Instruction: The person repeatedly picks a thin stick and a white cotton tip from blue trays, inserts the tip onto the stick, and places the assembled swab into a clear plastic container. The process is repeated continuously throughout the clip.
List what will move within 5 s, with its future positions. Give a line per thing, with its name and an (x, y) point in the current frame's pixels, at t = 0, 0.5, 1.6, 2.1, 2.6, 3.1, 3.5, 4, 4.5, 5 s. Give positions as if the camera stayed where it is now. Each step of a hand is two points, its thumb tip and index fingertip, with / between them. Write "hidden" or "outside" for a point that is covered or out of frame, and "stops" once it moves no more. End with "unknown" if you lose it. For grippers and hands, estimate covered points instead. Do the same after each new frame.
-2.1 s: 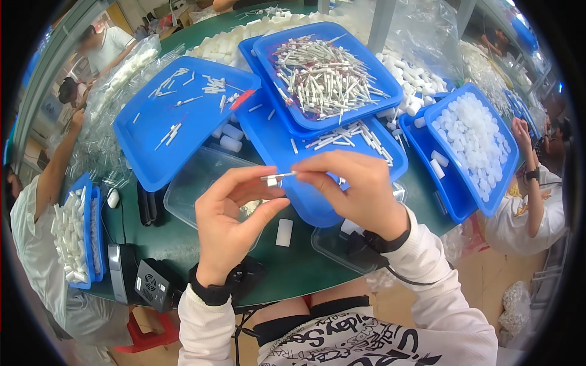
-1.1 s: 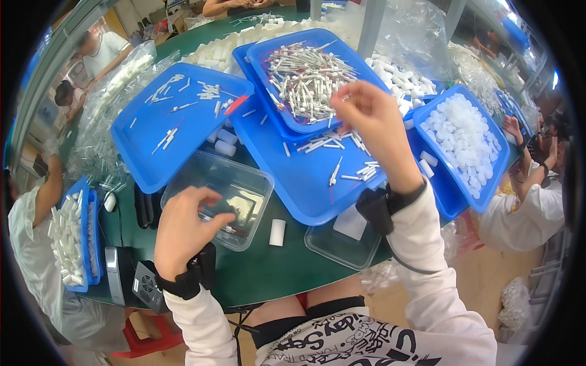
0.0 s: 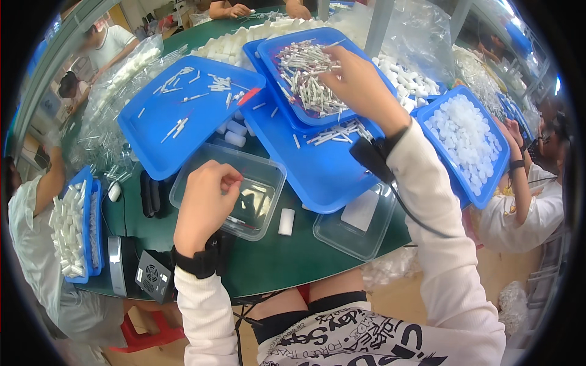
thin stick with white end: (235, 179) hidden (245, 161) (257, 166) (264, 163) (267, 179) (267, 180) (267, 181) (269, 183) (290, 126)
small white tube tip: hidden (333, 145) (275, 168) (276, 159) (280, 158) (277, 176) (278, 179) (277, 179) (278, 180) hidden
left hand: (232, 185)/(235, 177) (238, 161)/(244, 144) (222, 157)/(221, 154) (251, 176)/(245, 158) (255, 173)/(255, 158) (264, 185)/(257, 176) (264, 187)/(258, 179) (265, 188)/(259, 181) (267, 190)/(261, 182) (240, 190)/(225, 163)
right hand: (325, 73)/(326, 57) (344, 149)/(343, 140) (280, 173)/(272, 167) (286, 163)/(281, 155) (287, 165)/(285, 156) (284, 177)/(282, 168) (288, 179)/(287, 173) (291, 179)/(287, 174) (286, 185)/(283, 176) (302, 141)/(299, 122)

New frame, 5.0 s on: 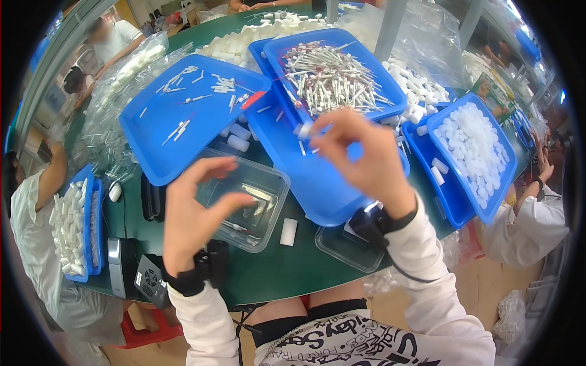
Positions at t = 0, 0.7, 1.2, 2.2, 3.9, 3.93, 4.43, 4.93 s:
thin stick with white end: hidden hidden hidden (261, 157) (284, 185) (285, 186) (300, 153) hidden
small white tube tip: hidden hidden hidden (287, 169) (298, 181) (297, 182) hidden hidden
left hand: (248, 196)/(233, 166) (238, 223)/(235, 208) (230, 225)/(228, 203) (231, 164)/(224, 145) (273, 189)/(271, 179) (274, 190)/(272, 180) (251, 183)/(236, 151) (217, 192)/(232, 183)
right hand: (316, 148)/(314, 128) (384, 154)/(381, 140) (374, 149)/(379, 149) (299, 172)/(288, 169) (309, 182)/(305, 176) (308, 184)/(305, 178) (314, 163)/(311, 145) (357, 98)/(353, 81)

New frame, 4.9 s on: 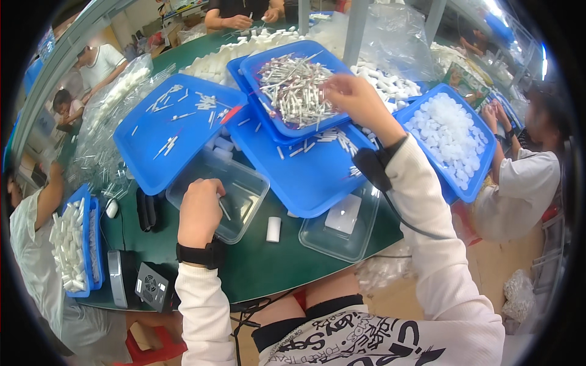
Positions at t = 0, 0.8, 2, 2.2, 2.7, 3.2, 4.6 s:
thin stick with white end: (224, 210) (247, 162) (264, 181) (265, 185) (270, 186) (274, 177) (349, 172)
left hand: (206, 202)/(219, 192) (233, 177)/(234, 171) (260, 188)/(258, 178) (260, 188)/(259, 179) (262, 190)/(264, 176) (249, 189)/(247, 175) (241, 237)/(234, 226)
right hand: (324, 103)/(320, 88) (319, 144)/(317, 141) (283, 177)/(278, 172) (280, 184)/(276, 176) (279, 186)/(272, 170) (275, 181)/(279, 175) (375, 187)/(370, 169)

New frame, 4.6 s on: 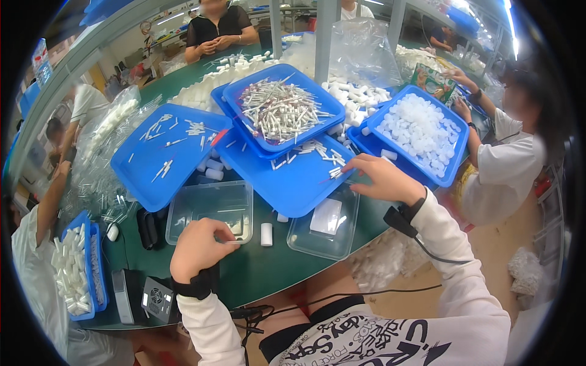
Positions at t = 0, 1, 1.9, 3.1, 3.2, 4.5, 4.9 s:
clear plastic container: (211, 213) (198, 228) (205, 248) (211, 243) (212, 243) (200, 244) (200, 244)
clear plastic lid with white label: (324, 221) (331, 231) (191, 225) (211, 240) (212, 239) (224, 193) (365, 70)
left hand: (237, 247)/(229, 239) (233, 251)/(222, 235) (143, 247)/(153, 243) (169, 245)/(167, 251) (169, 246)/(167, 253) (190, 253)/(184, 240) (191, 259)/(190, 261)
right hand: (354, 188)/(347, 173) (351, 261)/(341, 249) (223, 212)/(247, 205) (242, 204)/(251, 202) (241, 204)/(251, 202) (242, 233)/(226, 201) (361, 91)/(365, 73)

